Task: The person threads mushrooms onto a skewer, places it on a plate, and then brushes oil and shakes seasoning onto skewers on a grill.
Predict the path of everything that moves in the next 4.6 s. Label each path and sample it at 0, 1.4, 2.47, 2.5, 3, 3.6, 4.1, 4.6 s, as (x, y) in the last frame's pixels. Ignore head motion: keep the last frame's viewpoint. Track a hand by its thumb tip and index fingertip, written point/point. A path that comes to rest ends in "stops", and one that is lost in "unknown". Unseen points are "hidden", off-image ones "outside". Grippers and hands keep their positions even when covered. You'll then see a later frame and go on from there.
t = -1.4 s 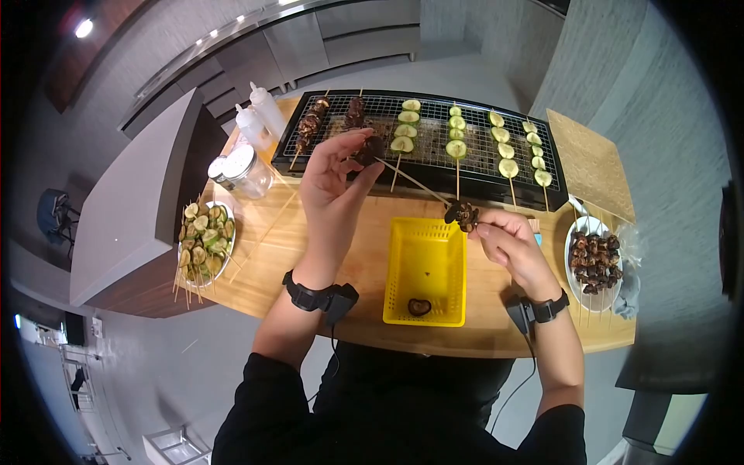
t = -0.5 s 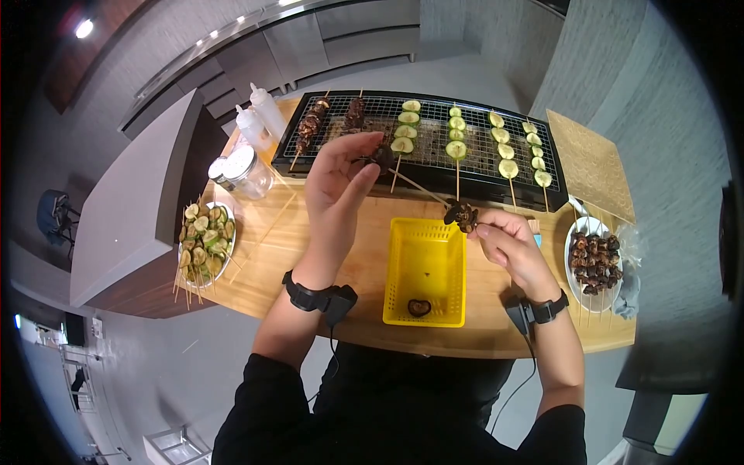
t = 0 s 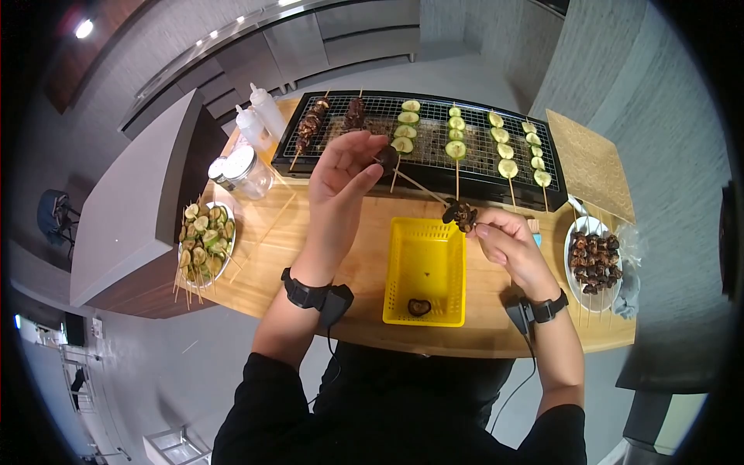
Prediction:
mushroom skewer: (457, 213) (454, 221) (476, 197) (475, 197) (461, 207) stops
dark brown mushroom cap: (387, 159) (440, 209) (462, 180) (462, 180) (447, 192) (443, 195) stops
small dark mushroom piece: (418, 307) (418, 307) (449, 251) (447, 235) (374, 150) stops
left hand: (376, 171)/(368, 131) (433, 227)/(434, 174) (438, 260)/(453, 242) (439, 244)/(453, 223) (362, 160)/(367, 130) (355, 159)/(363, 126) (359, 163)/(365, 128) (362, 164)/(366, 131)
right hand: (480, 229)/(472, 235) (477, 235)/(469, 241) (497, 217)/(487, 224) (497, 217)/(488, 224) (484, 225)/(477, 232) stops

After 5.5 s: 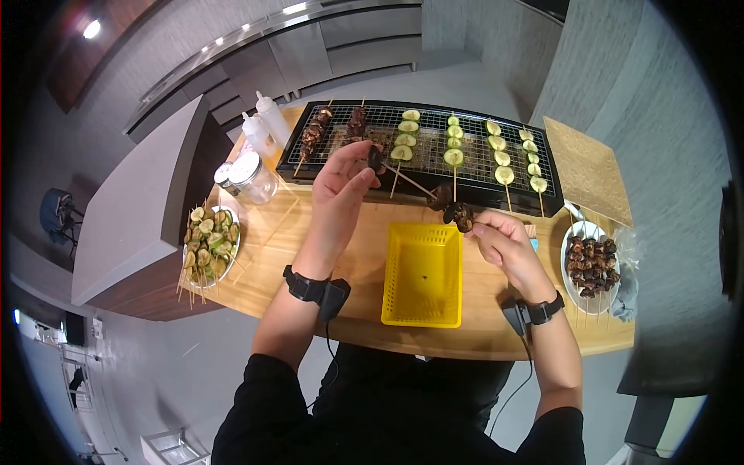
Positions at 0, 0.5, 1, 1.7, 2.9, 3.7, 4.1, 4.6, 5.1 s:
mushroom skewer: (453, 212) (452, 213) (455, 214) (459, 215) (439, 208) (439, 213) (432, 203) (455, 183) (612, 237)
dark brown mushroom cap: (439, 196) (438, 199) (441, 202) (446, 204) (428, 199) (434, 208) (425, 194) hidden hidden
small dark mushroom piece: (375, 159) (384, 167) (391, 176) (400, 186) (416, 193) (423, 201) (414, 187) hidden hidden
left hand: (367, 172)/(366, 141) (377, 178)/(379, 151) (387, 189)/(386, 156) (396, 204)/(394, 171) (410, 207)/(408, 179) (419, 215)/(420, 187) (409, 198)/(407, 176) (413, 196)/(417, 175) (410, 194)/(414, 186)
right hand: (477, 228)/(469, 236) (476, 230)/(469, 237) (477, 229)/(472, 237) (482, 229)/(480, 236) (474, 231)/(469, 239) (470, 236)/(463, 244) (471, 234)/(463, 241) (511, 210)/(504, 218) (627, 282)/(621, 283)

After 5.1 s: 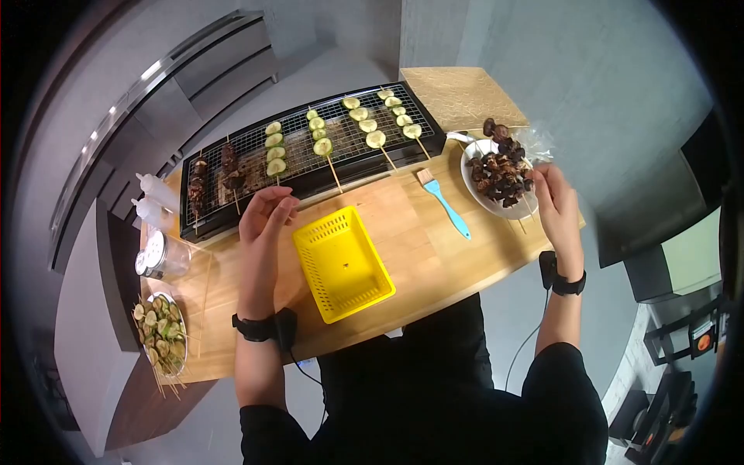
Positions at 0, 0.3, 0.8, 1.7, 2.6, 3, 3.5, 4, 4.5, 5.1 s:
mushroom skewer: (503, 142) (519, 160) (515, 168) hidden hidden hidden hidden hidden hidden hidden
left hand: (288, 201)/(290, 192) (285, 201)/(288, 194) (281, 200)/(285, 194) (289, 205)/(291, 200) (273, 198)/(275, 202) (264, 195)/(271, 203) (217, 193)/(222, 194) (179, 226)/(187, 241) (182, 229)/(187, 246) (186, 228)/(189, 245)
right hand: (538, 173)/(534, 177) (540, 190)/(541, 192) (536, 209)/(544, 207) (366, 200)/(383, 203) (337, 189)/(347, 188) (326, 192)/(334, 189) (312, 198)/(318, 194) (389, 188)/(398, 186) (452, 217)/(461, 210) (448, 220)/(458, 216)

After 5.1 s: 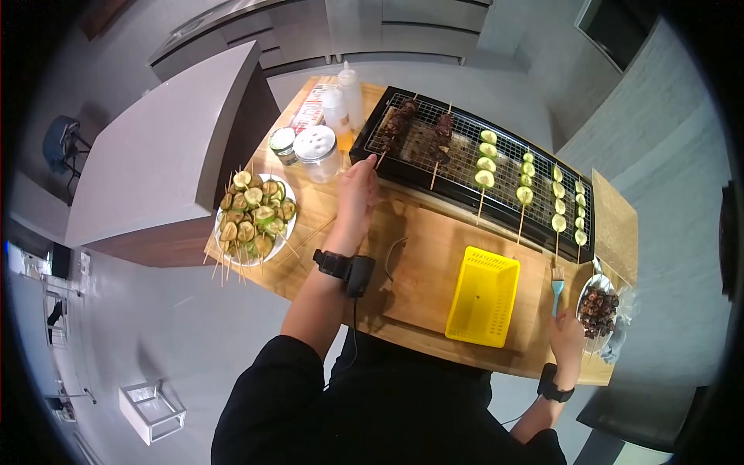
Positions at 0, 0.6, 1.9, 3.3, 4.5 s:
light blue basting brush: (557, 292) (584, 230) (411, 135) (428, 100) (442, 116)
left hand: (373, 156)/(365, 175) (380, 155)/(376, 179) (380, 158)/(381, 176) stops
right hand: (553, 318)/(560, 320) (582, 259)/(580, 255) (418, 136)/(415, 133) (434, 91)/(432, 95) (455, 111)/(447, 110)

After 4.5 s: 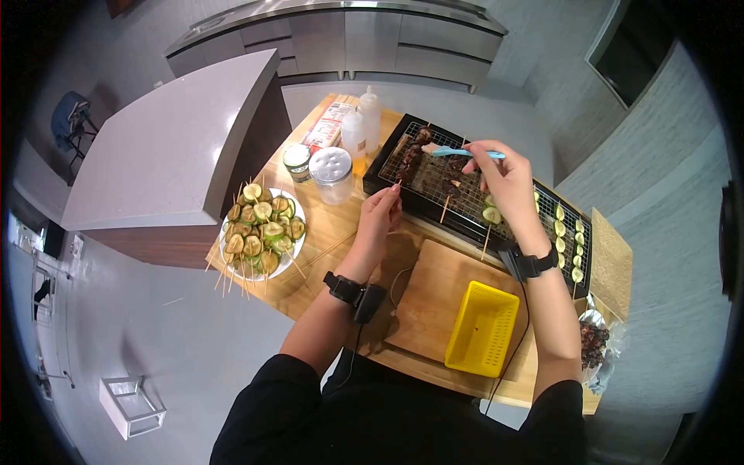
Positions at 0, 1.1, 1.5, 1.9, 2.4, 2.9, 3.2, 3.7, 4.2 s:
light blue basting brush: (460, 152) (436, 167) (441, 147) (445, 131) (447, 125) (445, 118) (446, 117) (449, 124) (456, 122)
right hand: (475, 151)/(467, 149) (445, 172)/(441, 169) (451, 149)/(447, 147) (454, 130)/(451, 132) (456, 119)/(453, 123) (453, 117)/(451, 116) (459, 112)/(455, 113) (463, 121)/(457, 120) (471, 118)/(464, 118)

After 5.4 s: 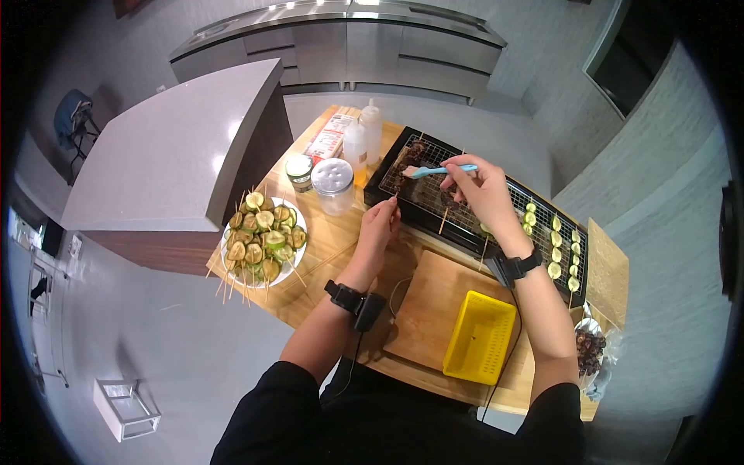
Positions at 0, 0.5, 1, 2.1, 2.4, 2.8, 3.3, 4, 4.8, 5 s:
light blue basting brush: (438, 171) (477, 169) (486, 204) (487, 174) (500, 178) (498, 187) (476, 199) (472, 181) (496, 172) (507, 187)
dark mushroom skewer: (451, 191) (451, 191) (451, 191) (454, 185) (453, 183) (455, 182) (438, 179) (441, 181) (449, 181) (462, 187)
left hand: (394, 198)/(396, 215) (408, 206)/(408, 223) (443, 237)/(448, 242) (442, 226)/(442, 243) (440, 225)/(441, 242) (440, 224)/(442, 242) (435, 220)/(438, 239) (436, 222)/(431, 239) (438, 222)/(431, 240) (444, 226)/(435, 246)
right hand: (451, 168)/(445, 166) (496, 169)/(488, 165) (501, 204)/(495, 201) (500, 175)/(494, 173) (516, 179)/(509, 176) (517, 190)/(510, 186) (493, 201)/(486, 197) (488, 182)/(480, 179) (515, 175)/(507, 172) (530, 190)/(520, 187)

